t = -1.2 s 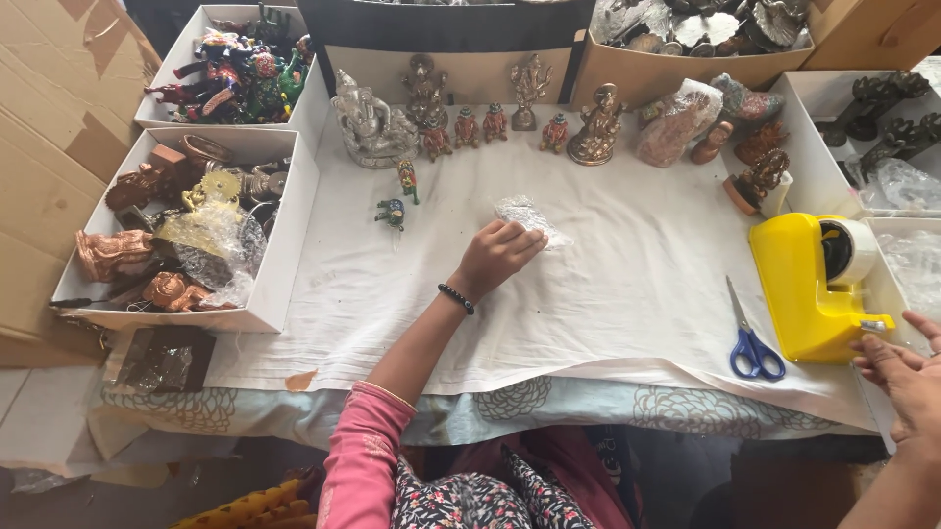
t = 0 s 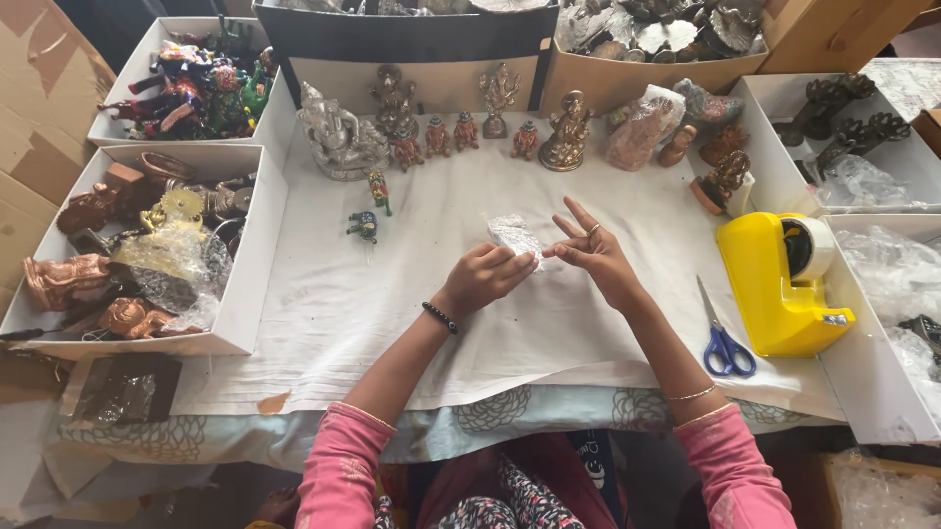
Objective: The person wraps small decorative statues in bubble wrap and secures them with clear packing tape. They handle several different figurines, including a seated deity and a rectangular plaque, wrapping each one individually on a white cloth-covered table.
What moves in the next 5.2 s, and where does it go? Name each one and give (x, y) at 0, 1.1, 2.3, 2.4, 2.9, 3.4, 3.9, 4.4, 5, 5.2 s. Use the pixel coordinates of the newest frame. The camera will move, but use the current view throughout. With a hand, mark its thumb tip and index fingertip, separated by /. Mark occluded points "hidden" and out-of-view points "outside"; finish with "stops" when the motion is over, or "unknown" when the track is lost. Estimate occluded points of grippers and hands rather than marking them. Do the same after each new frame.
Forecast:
small bubble-wrapped figurine: (516, 242) (513, 249) (532, 251) (532, 249) (526, 249) (538, 257) (531, 238) (540, 248) (546, 263) (546, 263)
left hand: (518, 269)/(534, 260) (533, 268)/(538, 260) (534, 273)/(538, 266) (535, 274)/(539, 269) (537, 278)/(553, 265) (541, 271)/(536, 249) (511, 220)/(489, 202) (545, 259)/(544, 242) (540, 249)/(549, 247) (540, 253)/(548, 244)
right hand: (559, 248)/(570, 201) (564, 275)/(552, 253) (567, 250)/(564, 245) (571, 247)/(566, 247) (558, 251)/(554, 262) (569, 239)/(559, 220) (561, 252)/(557, 227) (572, 256)/(562, 239) stops

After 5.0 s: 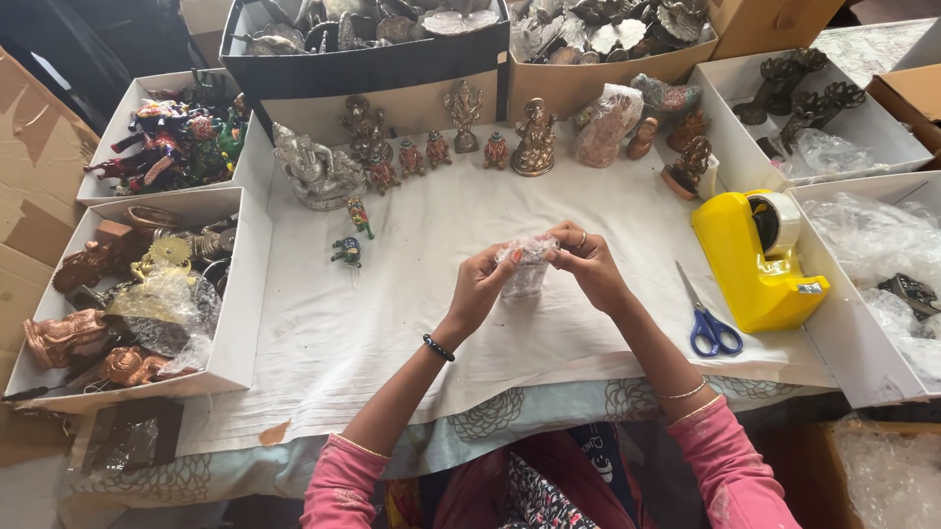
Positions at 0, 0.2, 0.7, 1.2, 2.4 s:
right hand: (547, 255)/(539, 244) (546, 258)/(538, 245) (551, 242)/(540, 244) (555, 231)/(544, 237) (550, 231)/(539, 235)

